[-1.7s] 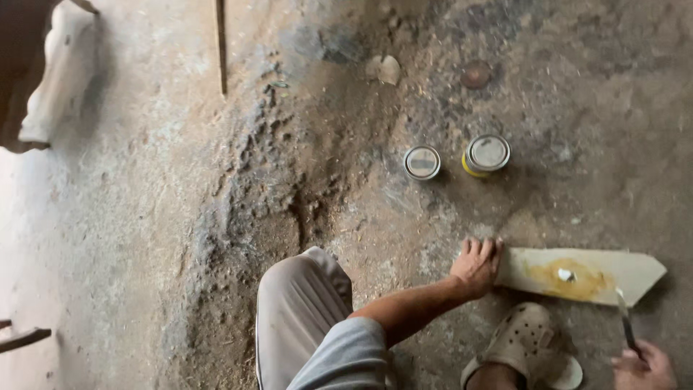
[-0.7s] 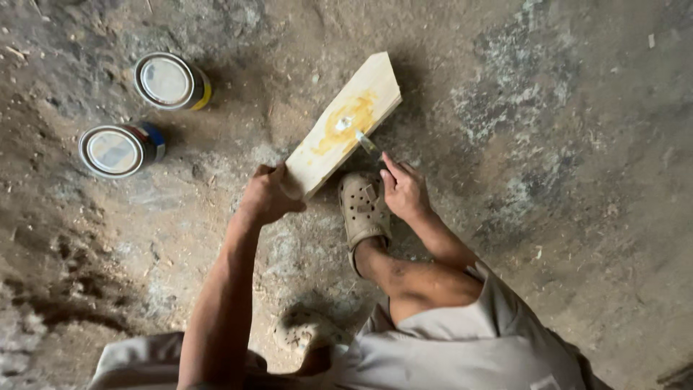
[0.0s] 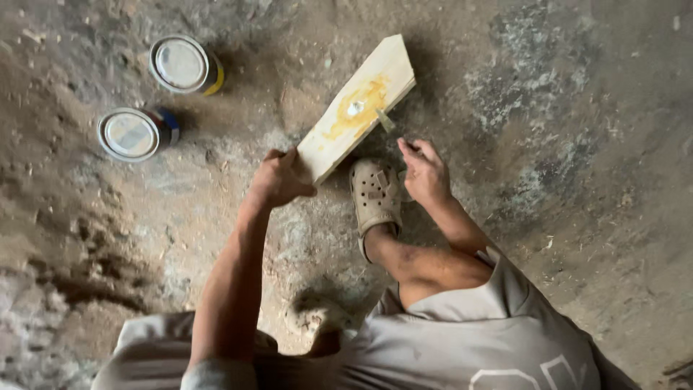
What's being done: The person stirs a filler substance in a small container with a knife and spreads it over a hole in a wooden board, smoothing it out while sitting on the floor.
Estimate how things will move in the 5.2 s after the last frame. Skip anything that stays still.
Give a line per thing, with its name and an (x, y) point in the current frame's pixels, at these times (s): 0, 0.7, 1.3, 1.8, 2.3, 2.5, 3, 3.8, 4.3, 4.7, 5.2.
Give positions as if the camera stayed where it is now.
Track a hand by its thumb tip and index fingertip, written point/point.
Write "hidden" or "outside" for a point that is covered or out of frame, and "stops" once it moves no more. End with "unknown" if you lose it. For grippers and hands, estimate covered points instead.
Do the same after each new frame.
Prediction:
black-handled knife: (397, 135) (410, 145) (381, 159) (385, 154) (393, 152) (385, 150) (408, 149) (386, 148) (384, 139) (408, 146) (397, 155)
right hand: (411, 153)/(401, 137) (420, 156)/(418, 141) (398, 170)/(393, 156) (403, 167)/(400, 154) (415, 170)/(404, 152) (411, 169)/(397, 158) (423, 159)/(416, 145) (403, 162)/(397, 147) (404, 165)/(395, 149) (424, 159)/(417, 146) (416, 154)/(411, 142)

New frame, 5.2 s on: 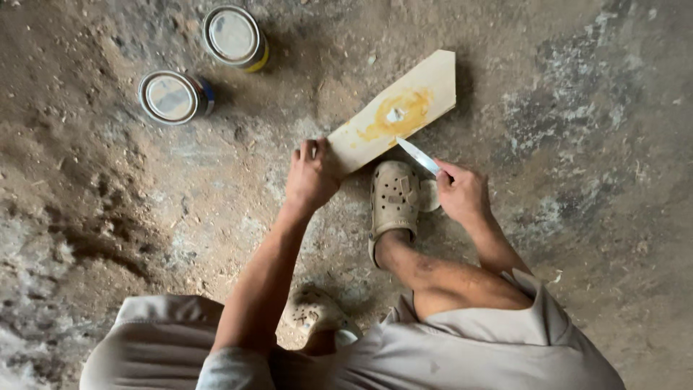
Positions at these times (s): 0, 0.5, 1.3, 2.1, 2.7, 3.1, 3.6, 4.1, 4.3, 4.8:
black-handled knife: (427, 164) (428, 140) (443, 126) (361, 97) (376, 88) (440, 143) (433, 141) (426, 139) (432, 139) (397, 141)
small blue-labelled can: (177, 97) (177, 97) (309, 126) (304, 129) (304, 129) (302, 128) (303, 135) (303, 130) (301, 131) (307, 140)
round metal can lid: (169, 97) (169, 97) (309, 129) (308, 131) (300, 128) (265, 134) hidden hidden hidden hidden
left hand: (335, 176)/(322, 138) (280, 118)/(268, 88) (325, 155)/(310, 103) (317, 154)/(302, 111) (303, 139)/(312, 114) (295, 136)/(271, 113) (312, 165)/(286, 108) (312, 166)/(286, 108) (309, 165)/(285, 107) (315, 172)/(291, 119)
right hand: (446, 165)/(443, 153) (439, 158)/(437, 146) (451, 149)/(450, 143) (336, 121)/(343, 116) (363, 125)/(364, 123) (449, 156)/(453, 149) (454, 164)/(451, 150) (441, 162)/(443, 147) (444, 161)/(445, 144) (425, 160)/(416, 146)

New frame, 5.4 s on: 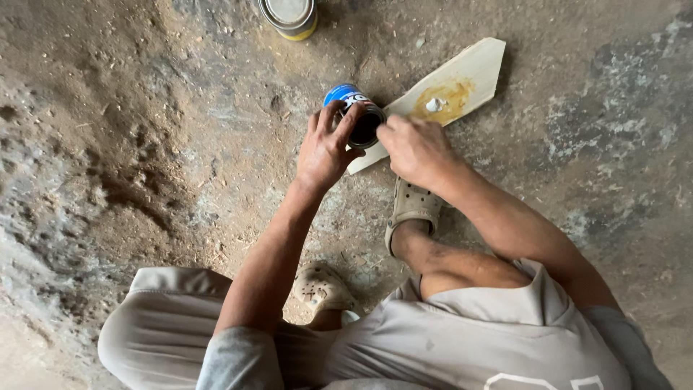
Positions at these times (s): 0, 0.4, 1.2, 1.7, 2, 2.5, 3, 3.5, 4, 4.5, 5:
black-handled knife: (382, 128) (381, 133) (376, 138) (372, 132) (375, 139) stops
small blue-labelled can: (354, 115) (355, 116) (340, 114) stops
left hand: (358, 156)/(361, 106) (360, 157)/(360, 103) (346, 149)/(321, 91) (341, 151)/(321, 90) stops
right hand: (399, 141)/(394, 138) (392, 133)/(392, 136) (398, 148)/(391, 140) (387, 148)/(387, 143) (390, 146)/(385, 148) (387, 148)/(382, 136) (386, 159)/(382, 141) (385, 156)/(384, 139) (387, 150)/(386, 144) (384, 155)/(382, 138) (384, 149)/(381, 141)

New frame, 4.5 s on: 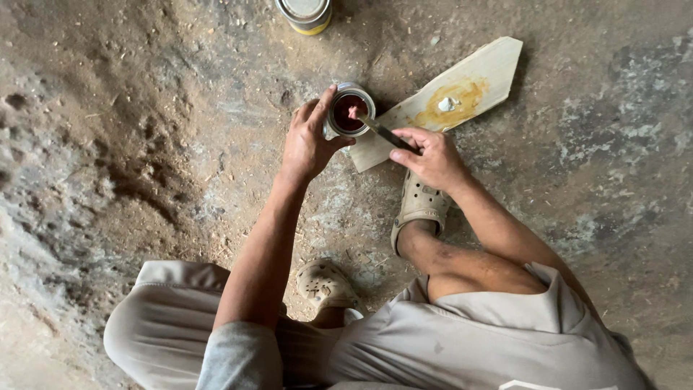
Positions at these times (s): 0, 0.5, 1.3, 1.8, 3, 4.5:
black-handled knife: (386, 133) (383, 135) (374, 142) (378, 139) (381, 139) (370, 143)
right hand: (395, 153)/(393, 135) (396, 147)/(392, 138) (389, 153)/(386, 146) (388, 157)/(390, 143) (392, 153)/(384, 146) (384, 153)/(379, 143)

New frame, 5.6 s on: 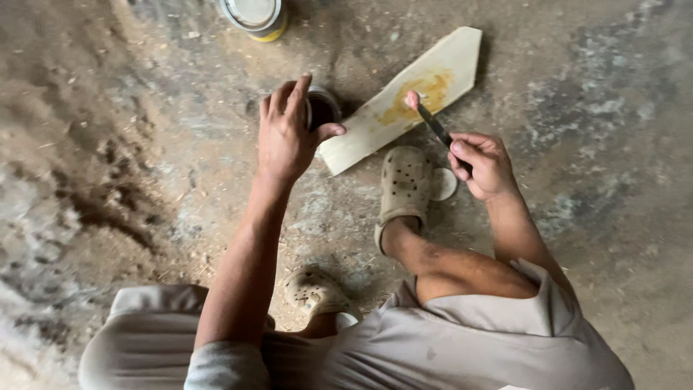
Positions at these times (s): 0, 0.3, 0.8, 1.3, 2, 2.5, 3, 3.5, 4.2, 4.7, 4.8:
black-handled knife: (435, 127) (444, 115) (445, 118) (455, 112) (444, 116) (436, 148) (429, 122) (434, 117) (436, 116) (433, 119) (422, 133)
small blue-labelled can: (319, 110) (334, 106) (255, 80) (232, 87) stops
round metal can lid: hidden hidden (243, 77) (227, 87) stops
left hand: (343, 133)/(302, 74) (351, 126)/(340, 78) (257, 71)/(239, 48) (353, 173)/(331, 127) (345, 175)/(325, 131) (351, 172)/(323, 127) (348, 168)/(328, 125) (351, 175)/(328, 131) (352, 176)/(328, 134) (351, 170)/(327, 126) (351, 166)/(328, 121)
right hand: (455, 145)/(445, 136) (455, 135)/(454, 122) (463, 133)/(460, 122) (467, 131)/(459, 122) (458, 135)/(451, 122) (453, 153)/(445, 140) (440, 156)/(438, 142) (441, 150)/(435, 133) (436, 149)/(431, 134) (439, 145)/(434, 134) (439, 144)/(433, 134)

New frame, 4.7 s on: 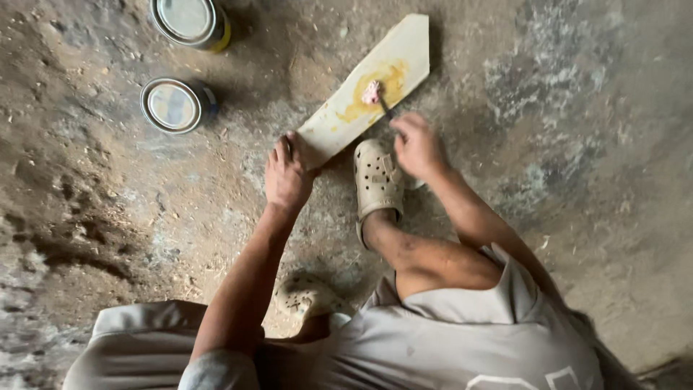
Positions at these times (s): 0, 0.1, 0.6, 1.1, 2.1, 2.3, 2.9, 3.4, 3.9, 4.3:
black-handled knife: (390, 116) (382, 131) (393, 126) (392, 113) (388, 118) (400, 116) (385, 130) (389, 127) (405, 120) (383, 132)

